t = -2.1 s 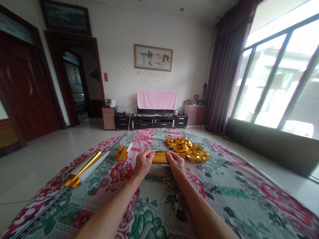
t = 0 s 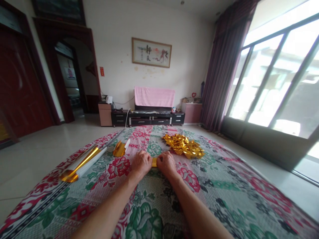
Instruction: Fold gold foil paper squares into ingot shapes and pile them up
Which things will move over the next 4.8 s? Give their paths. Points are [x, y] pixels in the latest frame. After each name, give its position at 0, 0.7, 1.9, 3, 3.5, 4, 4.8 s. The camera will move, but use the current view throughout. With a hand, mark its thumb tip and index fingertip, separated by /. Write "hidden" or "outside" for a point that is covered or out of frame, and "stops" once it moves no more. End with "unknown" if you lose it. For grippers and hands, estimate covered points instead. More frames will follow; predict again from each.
left hand: [150, 157]/[150, 160] [152, 163]/[150, 161] [148, 166]/[150, 160] [144, 166]/[149, 159] [149, 159]/[147, 157] [149, 161]/[148, 160] [158, 157]/[157, 153]
right hand: [160, 158]/[158, 161] [159, 162]/[159, 162] [160, 163]/[158, 161] [161, 164]/[158, 162] [162, 164]/[159, 157] [163, 165]/[160, 158] [166, 157]/[163, 156]

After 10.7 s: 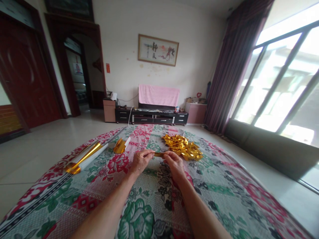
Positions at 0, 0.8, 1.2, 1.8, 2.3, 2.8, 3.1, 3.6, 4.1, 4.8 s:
gold foil paper sheet: [159, 155] [157, 160] stops
left hand: [153, 154]/[155, 153] [151, 159]/[153, 159] [151, 160]/[153, 158] [150, 160]/[153, 158] [151, 160]/[153, 158] [152, 160]/[153, 161] [151, 161]/[153, 161] [153, 159]/[152, 160] [148, 161]/[153, 161] [153, 161]/[152, 160]
right hand: [165, 155]/[164, 155] [164, 159]/[161, 159] [164, 160]/[161, 160] [163, 160]/[161, 160] [164, 160]/[161, 161] [162, 159]/[161, 160] [162, 159]/[160, 161] [162, 160]/[160, 161] [162, 160]/[160, 161] [158, 161]/[160, 162]

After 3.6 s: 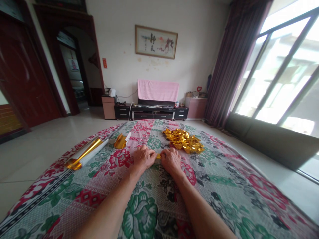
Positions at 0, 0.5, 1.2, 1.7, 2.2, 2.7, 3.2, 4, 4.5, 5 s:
left hand: [154, 154]/[154, 154] [150, 155]/[154, 155] [154, 155]/[154, 154] [153, 156]/[154, 155] [150, 156]/[154, 155] [150, 156]/[154, 155] [147, 156]/[153, 155] [153, 156]/[155, 155] [152, 155]/[154, 155] [152, 152]/[154, 152]

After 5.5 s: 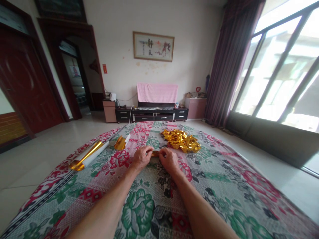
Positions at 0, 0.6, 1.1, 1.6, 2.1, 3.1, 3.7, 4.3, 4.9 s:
gold foil paper sheet: [155, 154] [154, 154] [156, 153] [156, 148] [155, 148] [155, 147] [157, 149] stops
left hand: [150, 152]/[153, 150] [150, 151]/[153, 151] [151, 151]/[153, 151] [150, 150]/[152, 148] [151, 151]/[152, 150] [153, 150]/[154, 149] [154, 154]/[156, 153] [157, 155]/[158, 153] [155, 152]/[156, 153]

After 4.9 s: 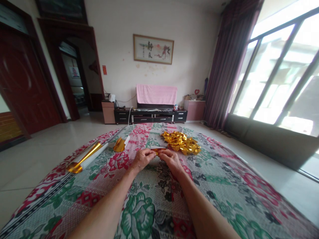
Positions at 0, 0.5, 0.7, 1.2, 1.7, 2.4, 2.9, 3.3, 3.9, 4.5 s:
left hand: [155, 154]/[156, 155] [155, 154]/[155, 153] [155, 155]/[155, 155] [155, 158]/[155, 155] [153, 152]/[152, 148] [153, 152]/[154, 151] [151, 149]/[152, 148] [153, 150]/[153, 149] [152, 149]/[153, 148] [154, 150]/[155, 149]
right hand: [161, 155]/[157, 154] [160, 155]/[157, 155] [161, 155]/[159, 155] [164, 151]/[166, 149] [163, 152]/[165, 149] [162, 153]/[163, 149] [158, 157]/[156, 154] [158, 156]/[155, 157] [158, 156]/[157, 156] [159, 154]/[163, 150]

